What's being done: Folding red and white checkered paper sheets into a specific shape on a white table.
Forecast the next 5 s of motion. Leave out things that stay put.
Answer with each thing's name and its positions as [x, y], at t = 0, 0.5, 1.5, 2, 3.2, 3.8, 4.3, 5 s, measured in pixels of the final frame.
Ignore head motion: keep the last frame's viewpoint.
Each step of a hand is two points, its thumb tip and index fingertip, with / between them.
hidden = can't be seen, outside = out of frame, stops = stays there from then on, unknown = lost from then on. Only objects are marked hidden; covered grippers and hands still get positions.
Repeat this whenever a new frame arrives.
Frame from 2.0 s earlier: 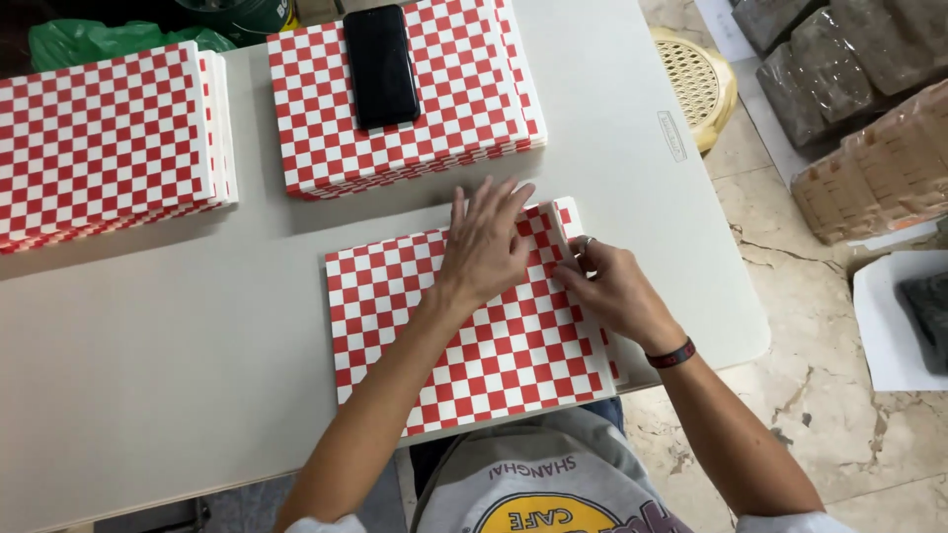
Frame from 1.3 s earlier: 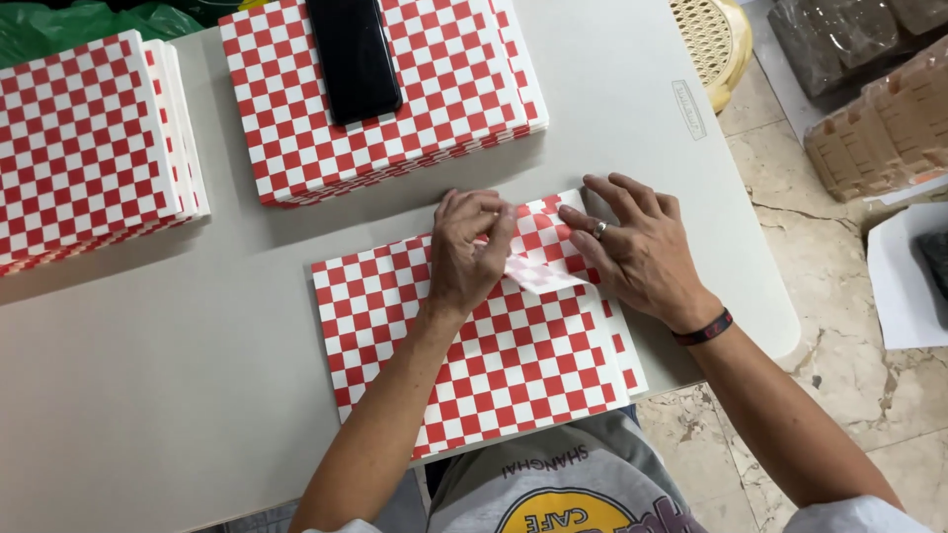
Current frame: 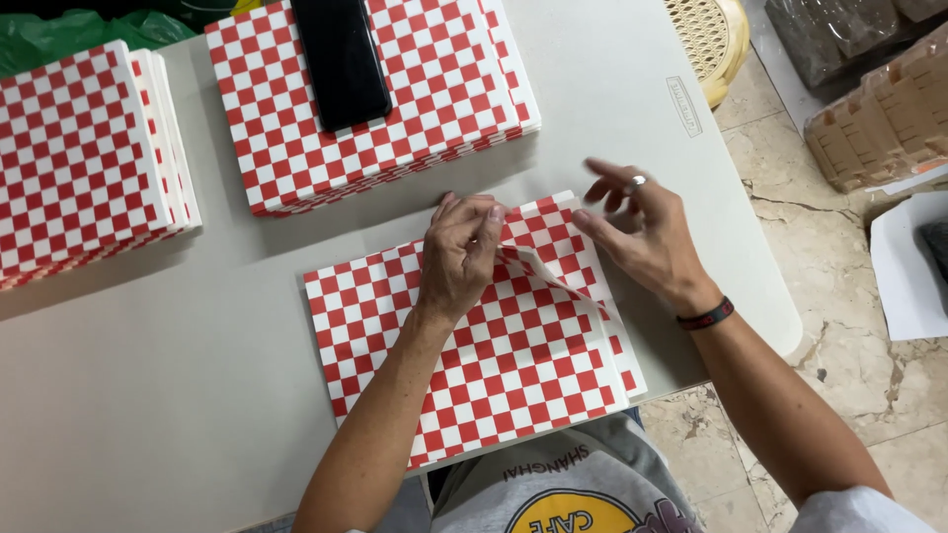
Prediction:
left hand: [497, 213]/[506, 249] [494, 222]/[505, 264] [527, 250]/[518, 248] [515, 253]/[499, 280] [518, 230]/[520, 215] [508, 259]/[507, 257] [512, 238]/[523, 226] [514, 247]/[524, 218]
right hand: [573, 224]/[589, 163] [551, 216]/[556, 210] [568, 185]/[556, 197] [563, 212]/[565, 206] [553, 217]/[562, 222] [563, 216]/[561, 213] [550, 226]/[559, 226] [553, 222]/[564, 229]

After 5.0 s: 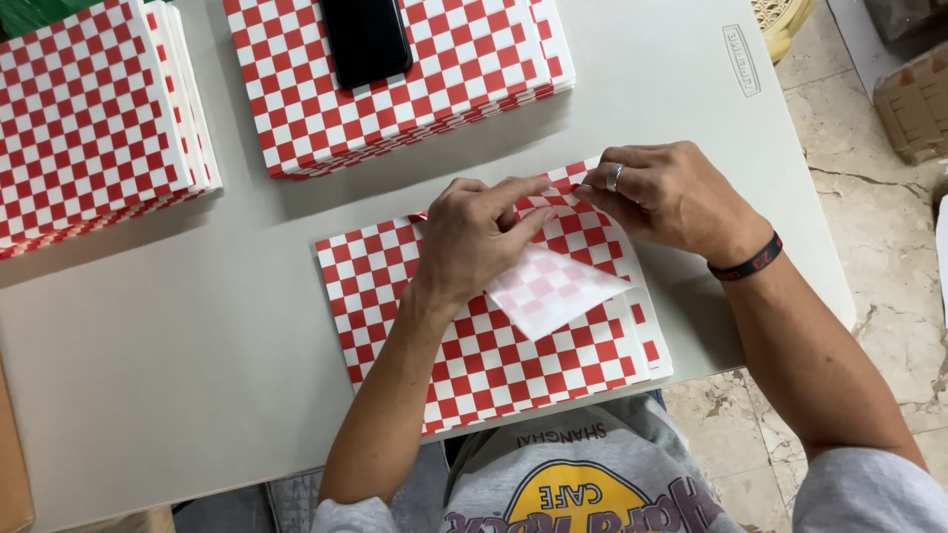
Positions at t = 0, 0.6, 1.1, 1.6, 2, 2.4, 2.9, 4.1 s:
left hand: [538, 215]/[550, 184] [537, 213]/[534, 208] [535, 218]/[541, 214] [529, 219]/[540, 214] [529, 220]/[539, 218] [530, 225]/[537, 220] [534, 233]/[547, 218] [532, 246]/[527, 245]
right hand: [582, 188]/[594, 196] [590, 178]/[566, 167] [590, 193]/[584, 192] [601, 204]/[592, 207] [603, 210]/[599, 208] [601, 223]/[593, 206] [602, 181]/[582, 156] [595, 186]/[597, 181]

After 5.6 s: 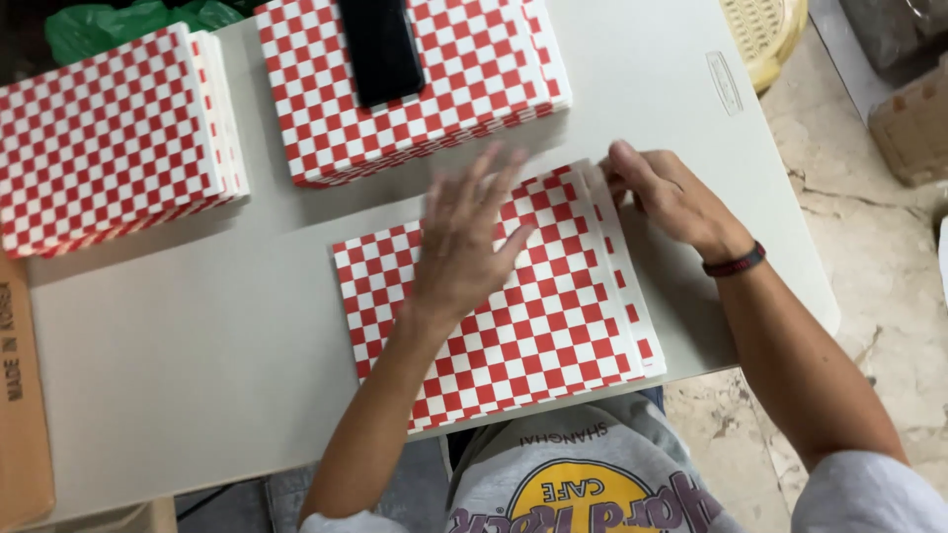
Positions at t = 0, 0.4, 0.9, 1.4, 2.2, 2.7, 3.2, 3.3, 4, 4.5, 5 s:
bundle of red and white checkered paper sheets: [486, 302] [485, 313] [470, 314] [474, 295] [500, 315] [491, 306] stops
left hand: [524, 223]/[522, 145] [383, 350]/[319, 313] [316, 371]/[320, 346] [373, 341]/[353, 309] [422, 268]/[416, 210] [504, 204]/[517, 210] [532, 196]/[519, 232] [532, 200]/[522, 235] [532, 202]/[519, 228] [536, 204]/[520, 238] [529, 201]/[521, 189]
right hand: [616, 153]/[584, 188] [577, 272]/[605, 285] [629, 267]/[617, 245] [604, 281]/[594, 254] [566, 282]/[581, 306] [573, 251]/[598, 268] [602, 203]/[589, 183] [597, 209]/[589, 190] [599, 207]/[582, 183] [616, 209]/[587, 162] [626, 192]/[601, 154]

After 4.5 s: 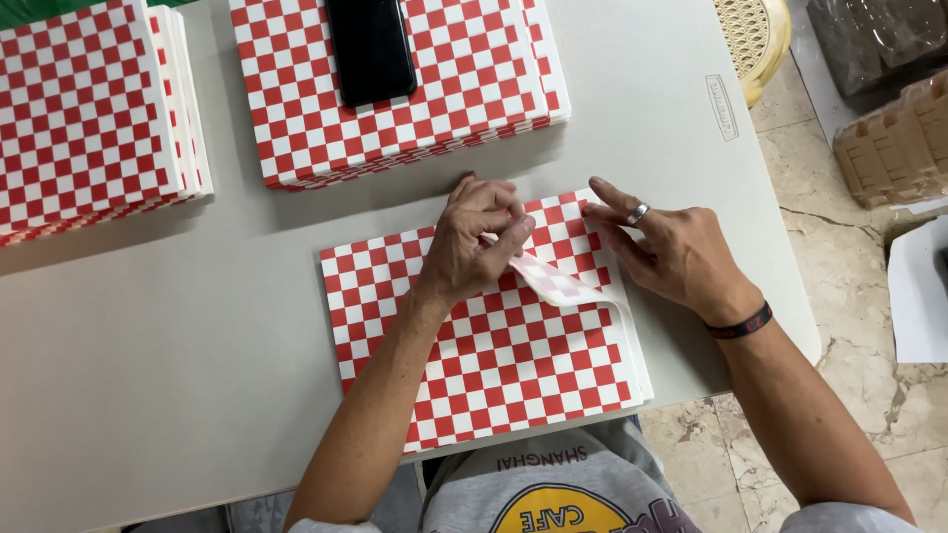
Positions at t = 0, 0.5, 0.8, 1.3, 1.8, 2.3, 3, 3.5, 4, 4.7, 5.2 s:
left hand: [533, 223]/[513, 256] [525, 218]/[517, 204] [529, 218]/[514, 255] [524, 215]/[507, 243] [526, 219]/[509, 246] [526, 216]/[507, 250] [528, 212]/[512, 248] [528, 214]/[507, 246] [513, 199]/[524, 211] [533, 234]/[550, 225] [519, 238]/[545, 226]
right hand: [614, 231]/[589, 182] [625, 215]/[603, 174] [617, 225]/[590, 186] [614, 222]/[587, 184] [606, 229]/[577, 198] [614, 225]/[587, 190] [615, 223]/[589, 190] [605, 229]/[576, 196] [625, 208]/[607, 167] [603, 241]/[587, 231] [602, 245]/[584, 231]

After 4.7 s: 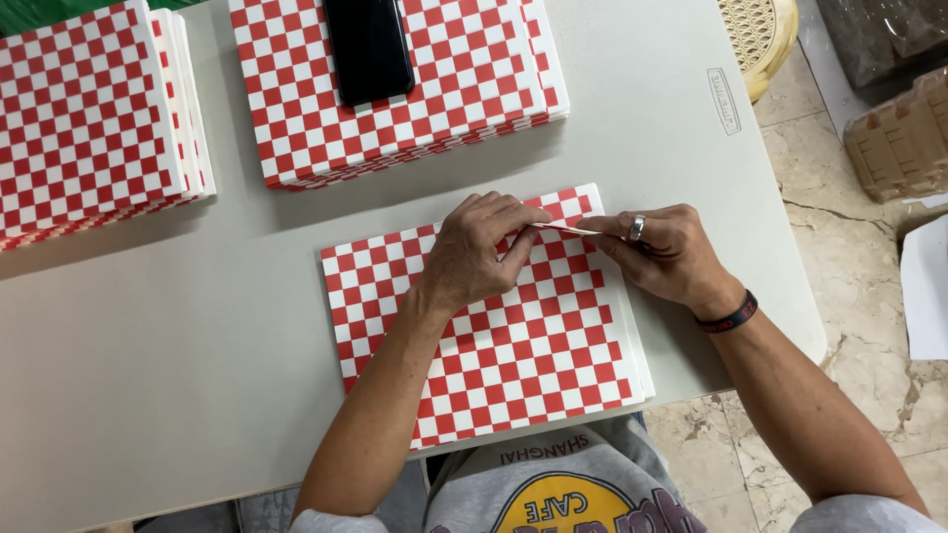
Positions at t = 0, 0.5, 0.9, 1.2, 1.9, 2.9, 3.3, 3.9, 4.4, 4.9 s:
left hand: [532, 231]/[549, 221] [518, 234]/[544, 222] [500, 213]/[531, 246] [522, 209]/[525, 248] [534, 229]/[530, 241] [515, 208]/[519, 237] [500, 198]/[513, 239] [516, 203]/[509, 240] [527, 219]/[508, 247] [523, 221]/[502, 247]
right hand: [604, 236]/[587, 227] [602, 241]/[584, 227] [626, 227]/[598, 200] [628, 208]/[605, 186] [621, 203]/[602, 176] [632, 201]/[611, 161] [604, 217]/[577, 181] [623, 208]/[597, 166] [597, 226]/[567, 199] [604, 215]/[580, 180]

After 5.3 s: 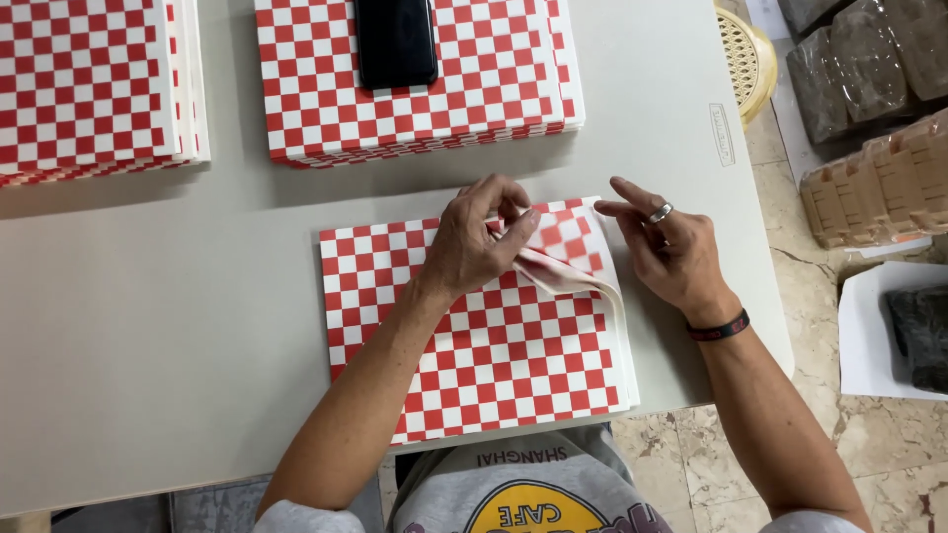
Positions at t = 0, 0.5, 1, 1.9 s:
left hand: [533, 218]/[525, 217] [533, 217]/[514, 241] [529, 206]/[512, 244] [548, 237]/[534, 229]
right hand: [629, 218]/[610, 181] [600, 230]/[577, 196] [609, 222]/[590, 186] [593, 236]/[586, 234]

